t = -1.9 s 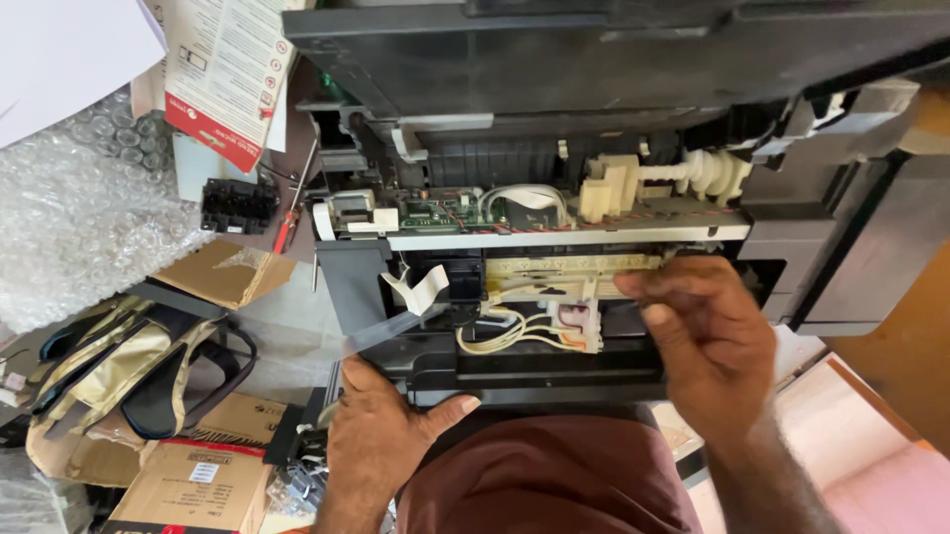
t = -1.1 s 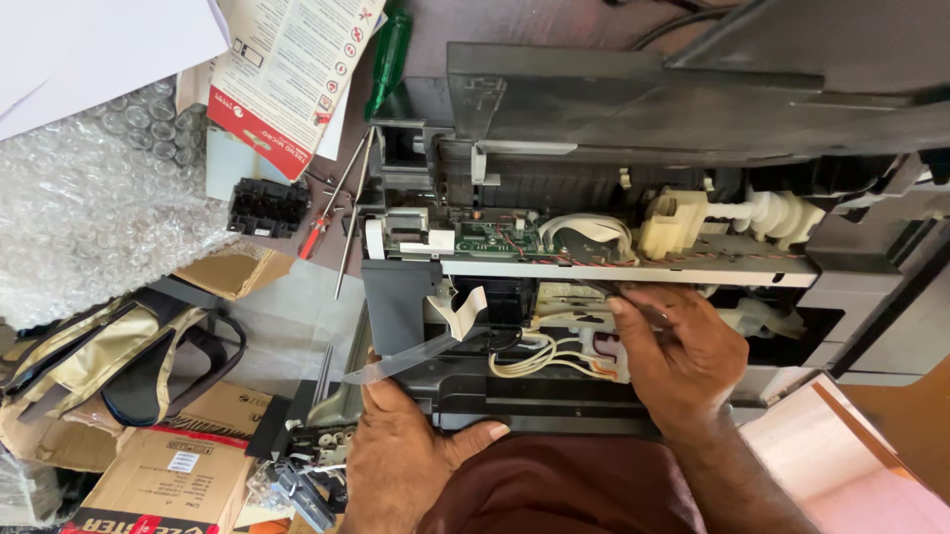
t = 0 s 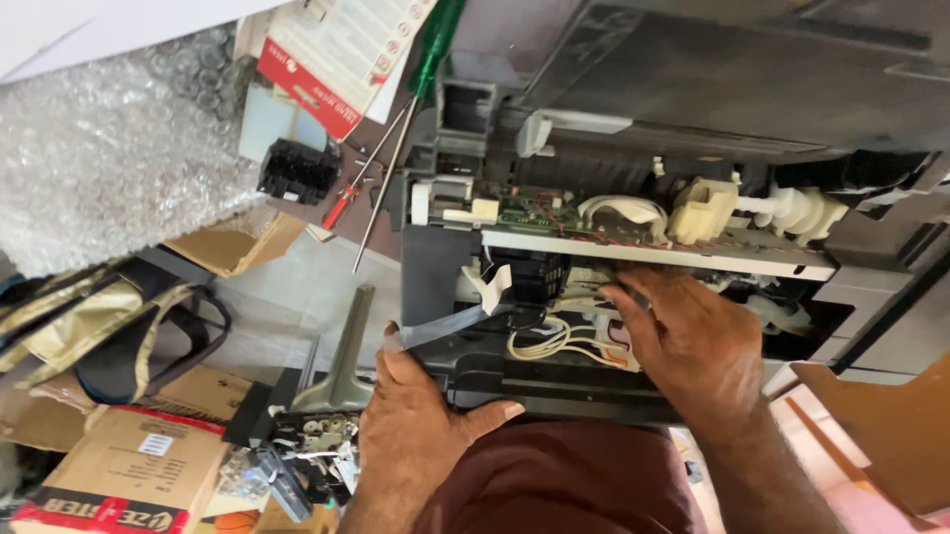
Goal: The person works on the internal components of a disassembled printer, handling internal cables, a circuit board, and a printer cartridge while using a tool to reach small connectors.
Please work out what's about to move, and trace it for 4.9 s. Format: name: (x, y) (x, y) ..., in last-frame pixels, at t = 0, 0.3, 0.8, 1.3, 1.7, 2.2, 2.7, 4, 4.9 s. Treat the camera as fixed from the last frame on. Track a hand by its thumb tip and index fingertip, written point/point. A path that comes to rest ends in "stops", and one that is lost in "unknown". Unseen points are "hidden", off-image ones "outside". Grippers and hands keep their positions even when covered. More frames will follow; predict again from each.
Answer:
metal tweezers: (631, 292) (631, 273) (650, 249) (736, 359) (733, 435) (732, 447) (721, 443) hidden hidden
ink cartridge assembly with white tubes: (612, 338) (612, 338) (612, 338) (612, 338) (612, 338) (612, 338) (612, 338) (581, 299) (626, 310)
opened black printer: (653, 255) (657, 251) (653, 239) (664, 236) (660, 230) (669, 209) (637, 191) stops
left hand: (513, 407)/(389, 329) (520, 409)/(386, 321) (523, 405)/(387, 321) (525, 408)/(389, 323) (509, 390)/(392, 310) (480, 382)/(406, 294) (365, 364)/(316, 304) (304, 373)/(279, 354) (301, 357)/(278, 340)
right hand: (610, 294)/(632, 276) (615, 277)/(633, 256) (652, 245)/(649, 238) (812, 338)/(773, 337) (773, 411)/(745, 394) (752, 431)/(729, 412) (727, 442)/(713, 423) (551, 322)/(647, 311) (593, 344)/(714, 329)

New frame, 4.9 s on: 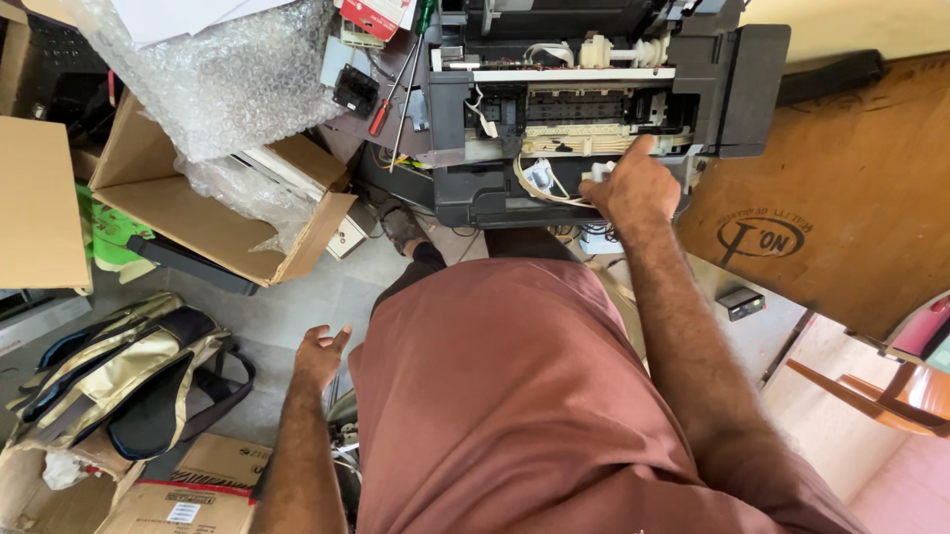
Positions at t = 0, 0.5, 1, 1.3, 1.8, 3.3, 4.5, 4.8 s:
metal tweezers: hidden (625, 156) (643, 174) (557, 244) (530, 281) (619, 179) (564, 154) (559, 146)
ink cartridge assembly with white tubes: (597, 178) (595, 183) (567, 181) stops
left hand: (349, 330)/(323, 329) (347, 322)/(320, 319) (350, 409)/(330, 407) (355, 406)/(338, 409) (359, 411)/(348, 420) (348, 249)/(340, 237) (405, 265)/(383, 266) (393, 262)/(380, 272)
right hand: (582, 189)/(649, 152) (623, 170)/(630, 146) (640, 166)/(633, 157) (561, 247)/(558, 250) (527, 286)/(531, 285) (616, 180)/(622, 172) (559, 153)/(569, 147) (555, 146)/(562, 136)

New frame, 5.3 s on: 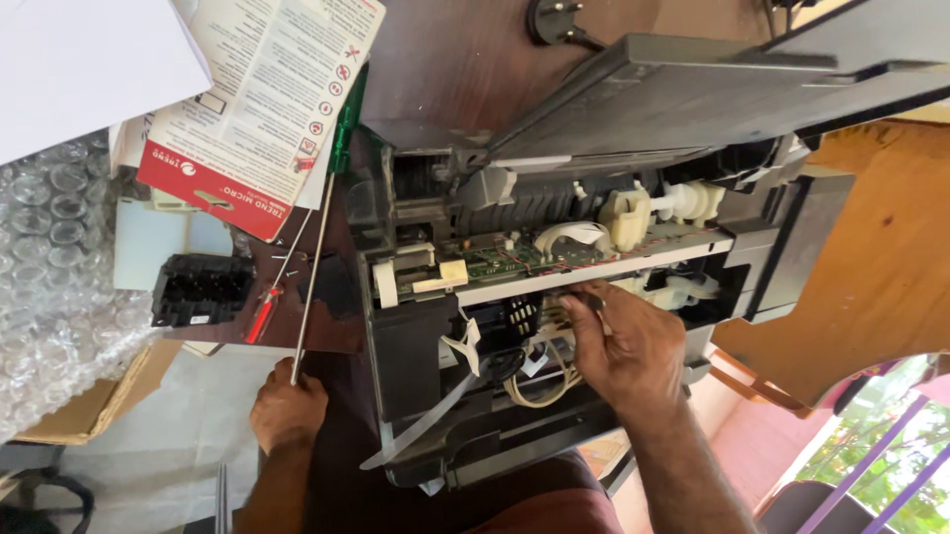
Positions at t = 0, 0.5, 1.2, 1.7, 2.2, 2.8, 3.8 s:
metal tweezers: (589, 304) (584, 273) (585, 288) (788, 337) (752, 402) (660, 354) (642, 353)
opened black printer: (594, 270) (594, 270) (594, 270) (594, 270) (635, 234) (628, 239) (583, 190)
left hand: (306, 377)/(291, 366) (299, 421)/(280, 414) outside outside (415, 372)/(376, 319) (423, 408)/(367, 347) (421, 405)/(335, 306)
right hand: (568, 301)/(584, 296) (563, 274)/(571, 267) (567, 298)/(577, 285) (786, 336)/(757, 337) (761, 395)/(736, 394) (678, 338)/(661, 333) (686, 291)/(650, 292)

